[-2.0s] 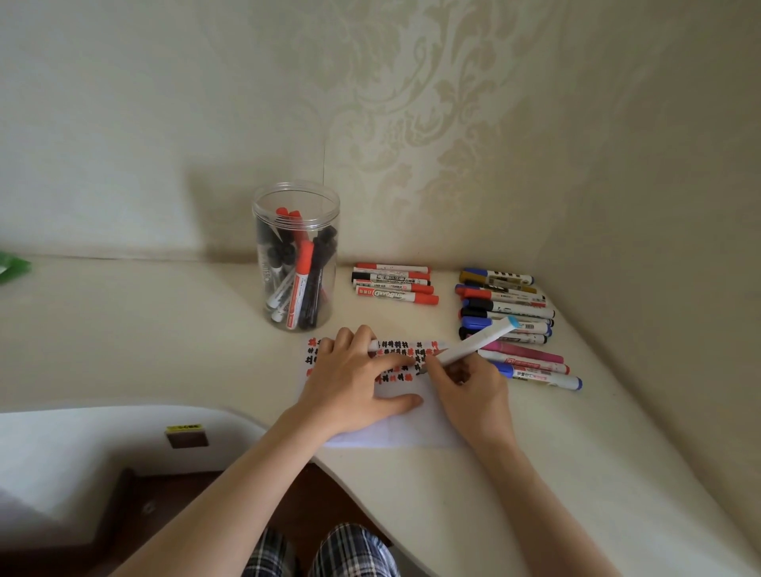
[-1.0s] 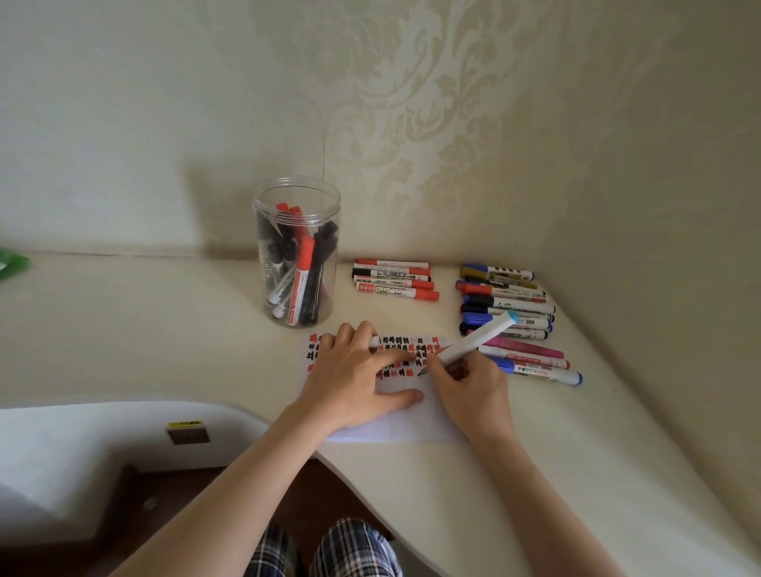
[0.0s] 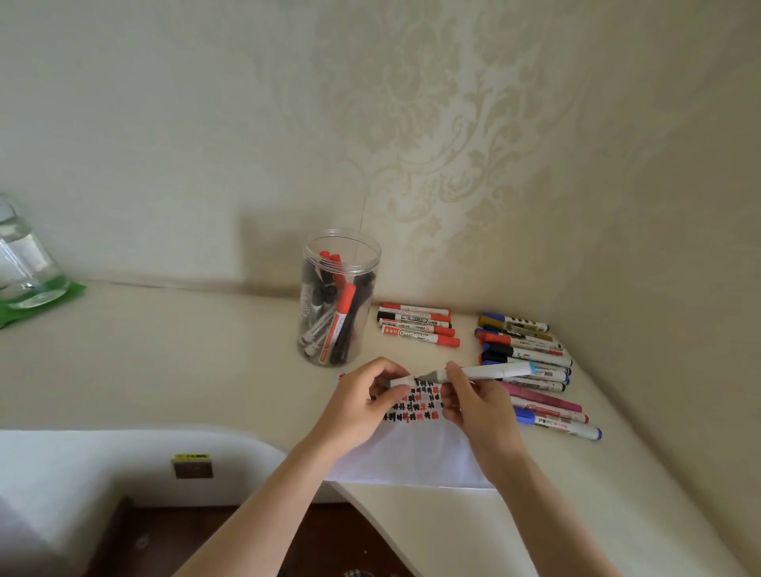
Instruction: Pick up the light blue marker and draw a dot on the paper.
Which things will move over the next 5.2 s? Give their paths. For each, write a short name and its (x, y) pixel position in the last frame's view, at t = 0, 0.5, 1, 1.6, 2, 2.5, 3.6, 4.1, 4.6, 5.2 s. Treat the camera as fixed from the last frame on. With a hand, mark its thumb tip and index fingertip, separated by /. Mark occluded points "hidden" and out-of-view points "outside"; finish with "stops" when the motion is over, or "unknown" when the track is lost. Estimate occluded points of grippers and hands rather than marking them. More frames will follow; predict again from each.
white marker with light blue ends: (478, 372) (450, 375) (453, 363) (476, 366) (482, 386) (538, 398) (502, 394) (503, 395) (503, 396) (507, 382)
left hand: (407, 386)/(407, 378) (407, 390)/(406, 380) (414, 378)/(421, 357) (447, 389)/(445, 401) (442, 402)/(439, 405) (443, 449)/(433, 404) (446, 442)/(431, 402) (447, 441)/(431, 403) (446, 442)/(430, 402) (390, 388)/(406, 371)
right hand: (448, 364)/(437, 385) (424, 368)/(420, 386) (435, 368)/(425, 353) (465, 363)/(469, 354) (459, 378)/(445, 398) (484, 389)/(489, 401) (459, 388)/(459, 421) (460, 388)/(458, 423) (460, 394)/(463, 425) (458, 374)/(453, 391)

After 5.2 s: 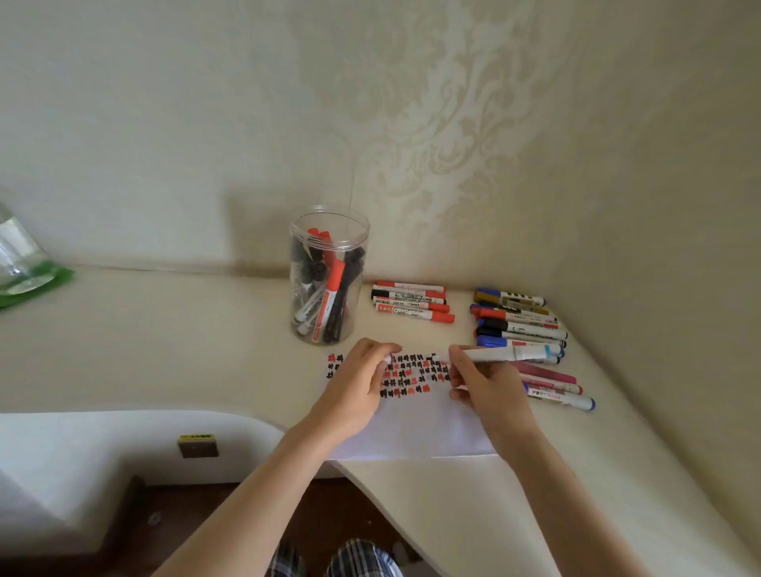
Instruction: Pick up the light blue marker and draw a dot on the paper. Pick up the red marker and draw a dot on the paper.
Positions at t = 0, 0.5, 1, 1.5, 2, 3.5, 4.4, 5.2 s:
white marker with light blue ends: (497, 355) (466, 356) (432, 359) (434, 342) (534, 399) (559, 412) stops
red marker: (419, 313) (419, 313) (419, 313) (419, 313) (419, 313) (458, 280) (471, 358) (506, 364)
left hand: (382, 365)/(399, 348) (385, 358)/(389, 349) (392, 369)/(391, 357) (406, 370)/(398, 366) (421, 402)/(420, 385) (418, 391)/(418, 377) (443, 371)/(441, 384) (428, 399)/(421, 350)
right hand: (450, 348)/(446, 366) (431, 344)/(424, 370) (407, 348)/(404, 372) (408, 336)/(403, 359) (542, 419)/(540, 397) (444, 287)/(448, 298) (447, 351)/(444, 386) (489, 354)/(473, 360)

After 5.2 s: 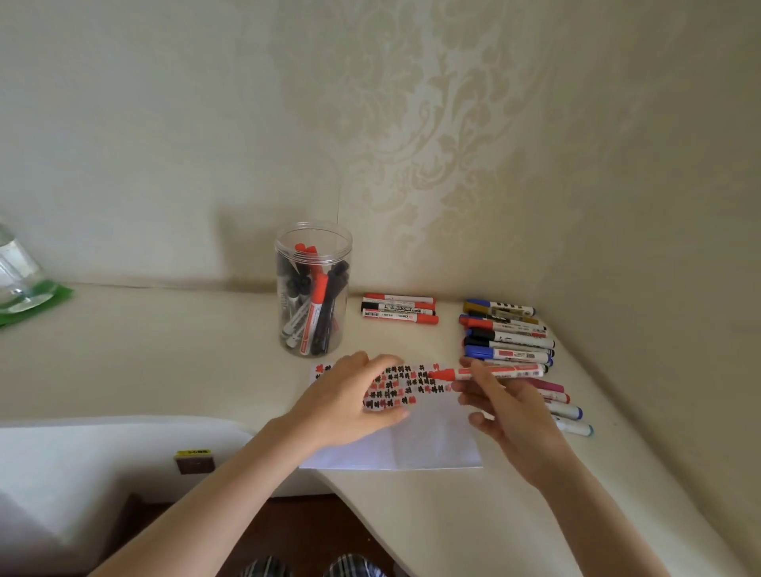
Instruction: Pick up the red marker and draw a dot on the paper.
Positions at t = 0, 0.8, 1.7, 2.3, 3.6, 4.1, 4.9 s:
red marker: (487, 372) (463, 369) (460, 372) (462, 372) (468, 380) (439, 380) (415, 379)
left hand: (410, 408)/(405, 360) (413, 415)/(410, 382) (413, 415)/(408, 383) (413, 417)/(408, 384) (395, 388)/(397, 378) (399, 383)/(401, 373) (384, 383)/(384, 373)
right hand: (470, 363)/(455, 369) (436, 375)/(435, 383) (432, 380)/(435, 391) (436, 378)/(439, 389) (449, 368)/(430, 388) (423, 369)/(414, 385) (386, 369)/(381, 381)

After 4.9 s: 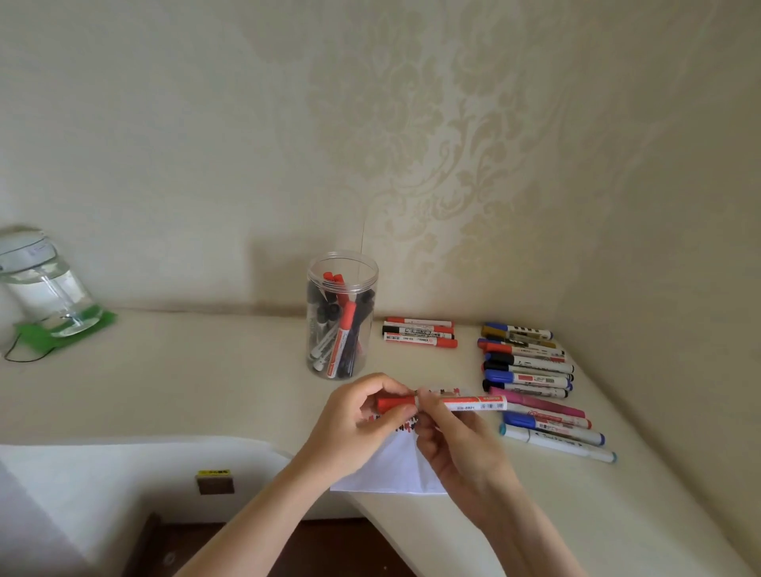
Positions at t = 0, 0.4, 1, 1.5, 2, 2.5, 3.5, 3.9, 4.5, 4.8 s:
red marker: (441, 403) (372, 370) (313, 214) (341, 269) hidden hidden hidden hidden hidden hidden
red marker: (420, 340) (420, 340) (420, 340) (420, 340) (415, 338) (419, 357) (484, 405) (515, 407) (500, 403) (498, 402)
left hand: (411, 408)/(411, 397) (359, 360)/(342, 336) (305, 200)/(280, 165) (349, 247)/(341, 245) (389, 285)/(389, 287) (429, 426)/(428, 409) (460, 418)/(452, 425) (448, 427)/(442, 391) (452, 443)/(443, 403) (452, 444)/(443, 403)
right hand: (414, 394)/(409, 406) (398, 398)/(398, 395) (408, 338)/(401, 338) (424, 359)/(419, 360) (433, 349)/(424, 317) (422, 354)/(428, 349) (459, 400)/(460, 426) (497, 398)/(482, 403) (469, 402)/(467, 423) (465, 409)/(470, 419)

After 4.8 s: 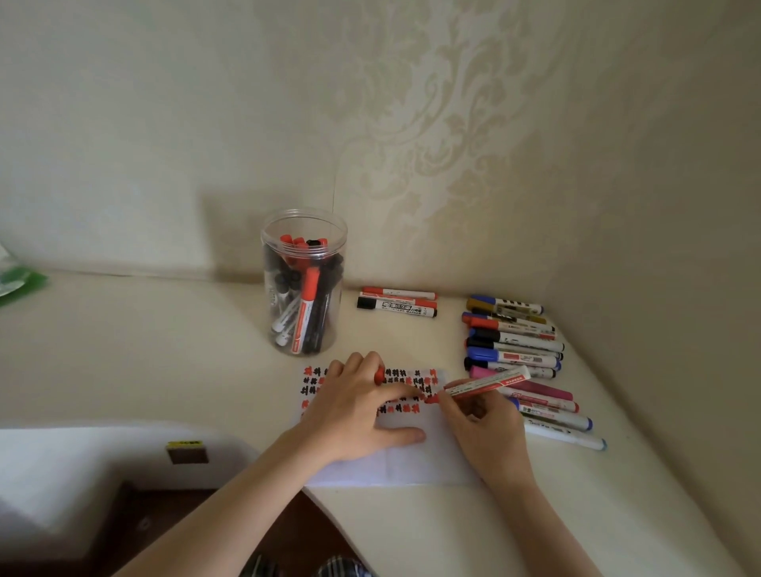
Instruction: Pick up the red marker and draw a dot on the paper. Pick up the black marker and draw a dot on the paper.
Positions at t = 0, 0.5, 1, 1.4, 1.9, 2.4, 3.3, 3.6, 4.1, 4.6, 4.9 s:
red marker: (478, 385) (475, 385) (474, 385) (473, 384) (473, 384) (492, 374) (439, 386) (426, 389) (337, 337) (266, 166) (288, 243)
left hand: (424, 431)/(418, 383) (424, 428)/(417, 386) (423, 428)/(417, 385) (424, 429)/(416, 385) (422, 430)/(418, 381) (377, 363)/(389, 350) (388, 386)/(393, 375) (382, 389)/(386, 374) (328, 321)/(312, 289) (257, 142)/(240, 90) (291, 220)/(290, 213)
right hand: (442, 391)/(447, 403) (437, 394)/(441, 406) (438, 393)/(442, 405) (438, 391)/(442, 405) (441, 392)/(443, 405) (465, 362)/(447, 377) (414, 373)/(402, 398) (403, 372)/(391, 395) (371, 379)/(367, 379) (393, 332)/(388, 330) (384, 330)/(385, 329)

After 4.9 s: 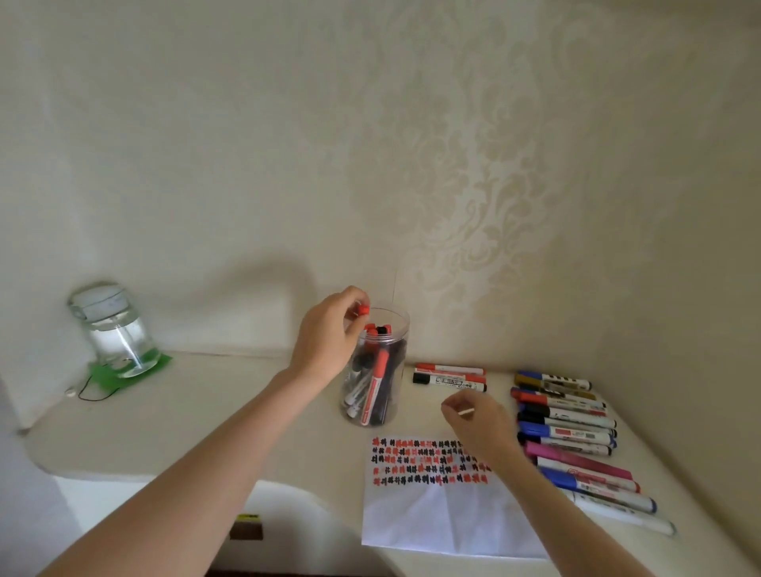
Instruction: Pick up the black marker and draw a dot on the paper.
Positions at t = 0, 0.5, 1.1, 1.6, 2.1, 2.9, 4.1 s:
black marker: (449, 382) (445, 380) (478, 388) (508, 457) (502, 463) (555, 464) (523, 454)
red marker: (452, 375) (452, 375) (448, 384) (477, 435) stops
left hand: (368, 314)/(368, 309) (460, 441)/(459, 421) (440, 494)/(443, 453) (469, 462)/(453, 437) (474, 466)/(474, 458) (475, 508)/(465, 459) (485, 508)/(469, 465)
right hand: (442, 404)/(442, 403) (458, 401)/(452, 371) (487, 399)/(484, 398) (509, 457)/(513, 464) (481, 446)/(474, 474) (526, 451)/(517, 453) (487, 464)/(495, 470)

